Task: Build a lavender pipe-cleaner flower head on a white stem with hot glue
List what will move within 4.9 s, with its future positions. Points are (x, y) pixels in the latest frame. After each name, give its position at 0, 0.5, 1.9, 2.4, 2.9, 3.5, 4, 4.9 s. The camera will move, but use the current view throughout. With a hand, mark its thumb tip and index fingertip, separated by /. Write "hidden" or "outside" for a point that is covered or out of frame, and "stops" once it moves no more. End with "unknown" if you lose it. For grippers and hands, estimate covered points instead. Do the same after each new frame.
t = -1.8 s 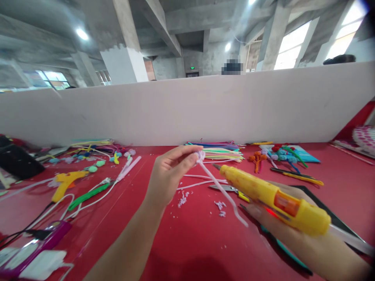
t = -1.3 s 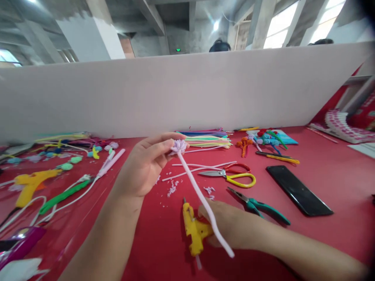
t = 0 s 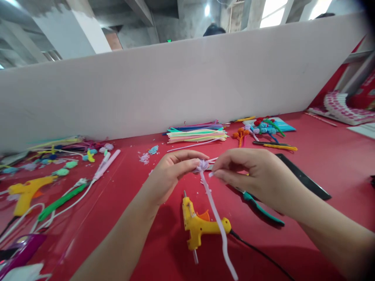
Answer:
lavender pipe-cleaner flower on stem: (214, 210) (218, 212) (218, 214) (206, 163) (211, 162) (212, 162) (212, 163) (226, 210)
left hand: (200, 162)/(207, 159) (204, 165)/(210, 162) (208, 167)/(212, 164) (205, 169)/(211, 157) (204, 174)/(218, 162) (206, 176)/(220, 165) (206, 176)/(221, 165) (206, 161)/(211, 164)
right hand: (218, 172)/(217, 178) (221, 171)/(217, 176) (216, 170)/(216, 174) (226, 164)/(224, 169) (219, 171)/(218, 175) (217, 169)/(218, 175) (217, 169)/(219, 176) (217, 167)/(216, 169)

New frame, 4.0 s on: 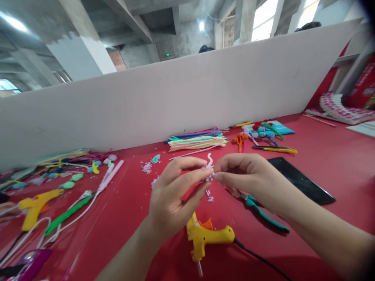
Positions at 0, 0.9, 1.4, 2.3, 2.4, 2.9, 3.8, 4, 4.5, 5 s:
yellow hot glue gun: (200, 235) (200, 235) (200, 235) (200, 235) (200, 235) (194, 233) (243, 189) (239, 192) (244, 188) (253, 181)
lavender pipe-cleaner flower on stem: (209, 171) (225, 217) (228, 217) (207, 215) (240, 212) (209, 206) (206, 203) (207, 202) (213, 202) (205, 198)
left hand: (205, 184)/(217, 174) (204, 169)/(209, 172) (206, 173)/(209, 172) (189, 164)/(198, 157) (187, 164)/(195, 157) (179, 159)/(186, 153) (166, 159)/(172, 150) (167, 159)/(172, 151) (169, 159)/(174, 151) (161, 161)/(164, 151)
right hand: (215, 176)/(217, 183) (215, 175)/(215, 176) (214, 175)/(215, 177) (221, 189)/(219, 195) (219, 217)/(215, 216) (216, 238)/(203, 229) (237, 200)/(226, 183) (234, 202)/(228, 190) (237, 199)/(229, 181) (244, 195)/(236, 187)

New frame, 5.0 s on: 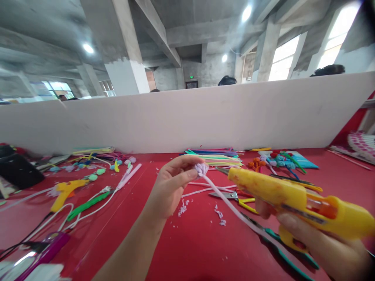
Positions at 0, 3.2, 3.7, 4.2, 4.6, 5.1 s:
yellow hot glue gun: (296, 201) hidden hidden (228, 202) (211, 255) (211, 255)
lavender pipe-cleaner flower on stem: (237, 212) (232, 215) (242, 218) (225, 221) (227, 227) (232, 229)
left hand: (198, 172)/(202, 163) (200, 172)/(204, 165) (201, 171)/(204, 166) (187, 163)/(190, 158) (196, 166)/(202, 163) (206, 171)/(212, 169)

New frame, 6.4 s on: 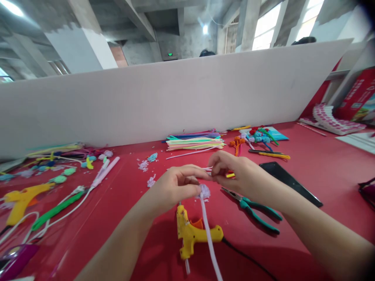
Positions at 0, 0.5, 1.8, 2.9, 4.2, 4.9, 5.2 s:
lavender pipe-cleaner flower on stem: (207, 228) (206, 228) (220, 221) (208, 169) (233, 222) stops
left hand: (200, 191)/(212, 182) (198, 187)/(209, 176) (204, 180)/(204, 177) (197, 185)/(207, 177) (203, 176)/(204, 174) (206, 179)/(206, 180) (206, 181)/(206, 181)
right hand: (217, 178)/(213, 173) (215, 167)/(217, 172) (213, 184)/(211, 188) (213, 178)/(213, 182) (219, 176)/(217, 179) (217, 181)/(215, 186) (217, 182)/(215, 187)

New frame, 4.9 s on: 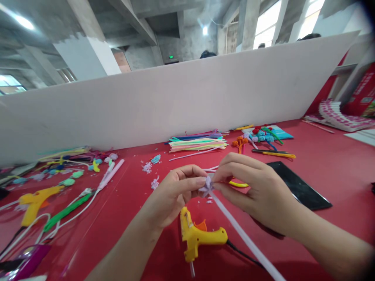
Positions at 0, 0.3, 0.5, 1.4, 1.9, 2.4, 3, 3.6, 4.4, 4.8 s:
lavender pipe-cleaner flower on stem: (236, 224) (236, 224) (236, 225) (194, 157) (239, 248) (249, 266) (208, 259) (189, 269) (183, 263) (175, 250)
left hand: (208, 180)/(208, 182) (208, 182)/(208, 182) (208, 182)/(209, 182) (190, 176)/(195, 172) (191, 200)/(194, 194) (196, 205)/(198, 199) (197, 211)/(200, 198) (197, 212)/(203, 201) (197, 211)/(201, 200) (194, 208)/(197, 197)
right hand: (219, 183)/(218, 188) (219, 184)/(217, 188) (218, 184)/(217, 188) (216, 173)/(223, 184) (200, 198)/(197, 197) (202, 204)/(202, 206) (204, 205)/(203, 209) (203, 210)/(201, 214) (212, 200)/(209, 203) (220, 189)/(225, 189)

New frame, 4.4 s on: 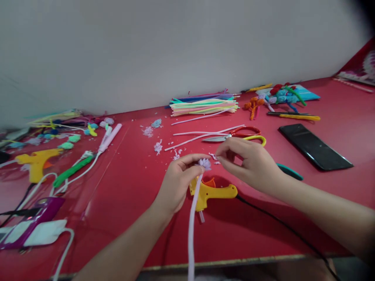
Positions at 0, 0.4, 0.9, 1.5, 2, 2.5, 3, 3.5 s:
lavender pipe-cleaner flower on stem: (192, 213) (184, 203) (192, 205) (194, 206) (195, 207) (195, 207) (200, 207) (211, 210)
left hand: (206, 169)/(210, 158) (202, 166)/(205, 156) (205, 170)/(208, 158) (205, 169)/(209, 160) (206, 169)/(208, 159) (206, 169)/(208, 159) (208, 171)/(212, 162) (211, 176)/(221, 165)
right hand: (223, 158)/(220, 161) (230, 149)/(236, 149) (223, 158)/(225, 162) (223, 164)/(234, 175) (228, 165)/(236, 176) (223, 157)/(227, 177) (219, 173)/(215, 171) (220, 175)/(218, 178)

